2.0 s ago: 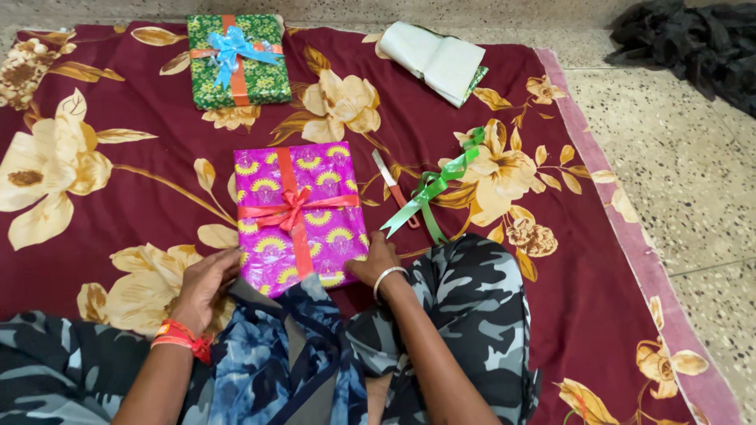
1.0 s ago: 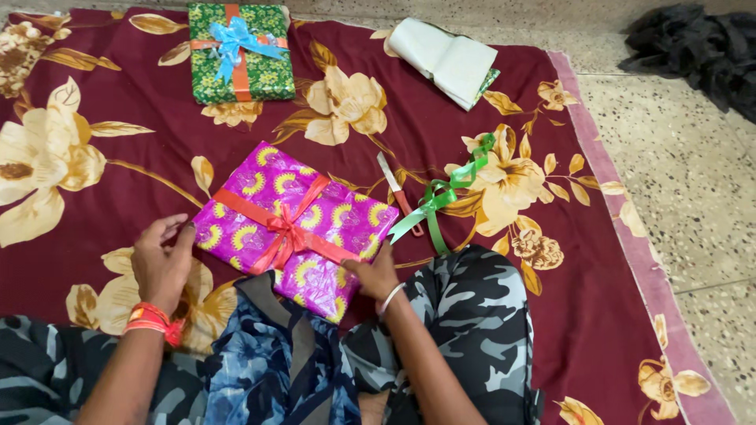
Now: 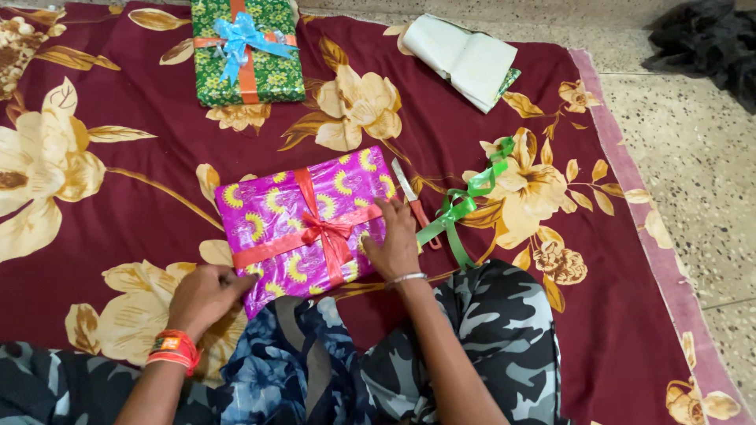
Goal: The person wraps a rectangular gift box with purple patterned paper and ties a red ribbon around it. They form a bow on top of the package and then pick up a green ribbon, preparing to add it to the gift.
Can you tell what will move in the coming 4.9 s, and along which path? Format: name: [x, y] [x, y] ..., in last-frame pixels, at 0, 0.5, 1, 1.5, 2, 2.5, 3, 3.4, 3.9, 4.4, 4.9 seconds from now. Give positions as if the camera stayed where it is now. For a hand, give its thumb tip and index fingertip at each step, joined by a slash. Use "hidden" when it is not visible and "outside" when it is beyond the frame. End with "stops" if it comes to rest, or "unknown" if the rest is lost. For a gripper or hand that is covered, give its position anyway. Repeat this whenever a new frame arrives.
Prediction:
purple gift box with red ribbon: [312, 229] [313, 227] [308, 217] [308, 207] [311, 218] [316, 227] [310, 237] [315, 227] stops
green ribbon: [467, 201] [467, 201] [467, 201] [467, 201] [467, 201] [467, 201] [467, 201] [456, 180] [390, 216] [341, 278] [341, 293]
left hand: [256, 277]/[237, 293] [252, 274]/[235, 281] [279, 256]/[260, 254] [302, 229]/[293, 221] [293, 267]/[287, 230] [278, 277]/[245, 242] [266, 277]/[258, 265] [275, 284]/[272, 275] [270, 271]/[274, 260] [286, 299]/[276, 255] [279, 295]/[283, 277]
right hand: [366, 239]/[379, 200] [362, 280]/[375, 269] [356, 241]/[351, 222] [338, 253]/[323, 214] [352, 251]/[343, 211] [352, 282]/[359, 248] [428, 240]/[429, 217] [400, 236]/[419, 204] [343, 307]/[347, 252] [313, 374]/[285, 336] [319, 331]/[322, 305]

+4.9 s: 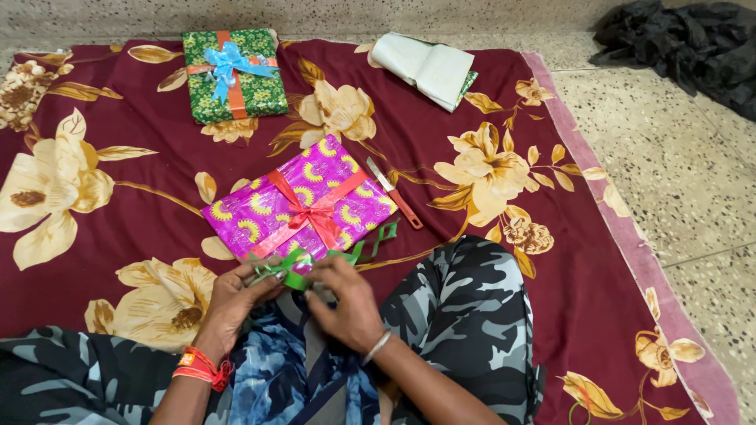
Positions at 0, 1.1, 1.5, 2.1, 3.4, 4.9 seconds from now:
green ribbon: [321, 259] [312, 238] [325, 237] [302, 229] [330, 266] [222, 227]
left hand: [274, 277]/[277, 263] [235, 264]/[244, 256] [181, 227]/[199, 225] [306, 220]/[313, 224] [294, 238]/[295, 234] [262, 234]/[262, 234]
right hand: [305, 294]/[307, 272] [333, 260]/[333, 227] [333, 250]/[329, 231] [338, 255]/[325, 256] [320, 246]/[314, 227] [323, 247]/[322, 248]

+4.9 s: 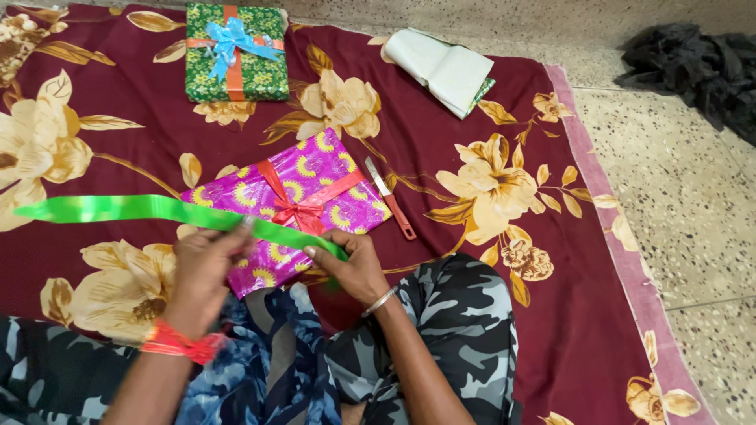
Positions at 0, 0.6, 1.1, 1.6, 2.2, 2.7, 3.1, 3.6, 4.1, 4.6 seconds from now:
green ribbon: [203, 217] [232, 228] [228, 232] [217, 247] [197, 253] [209, 259] [211, 261] [214, 272] [219, 272] [223, 257]
left hand: [246, 230]/[247, 229] [272, 242]/[278, 236] [234, 236]/[239, 229] [266, 249]/[267, 233] [235, 243]/[240, 236] [249, 252]/[255, 240] [253, 254]/[257, 241] [271, 264]/[275, 252] [274, 267]/[278, 257] [274, 268]/[278, 259]
right hand: [311, 252]/[310, 252] [309, 253]/[309, 251] [309, 249]/[309, 246] [317, 247]/[316, 244] [347, 229]/[346, 224] [352, 221]/[347, 219] [328, 238]/[327, 229] [291, 266]/[297, 246] [296, 263]/[296, 254] [304, 264]/[299, 257]

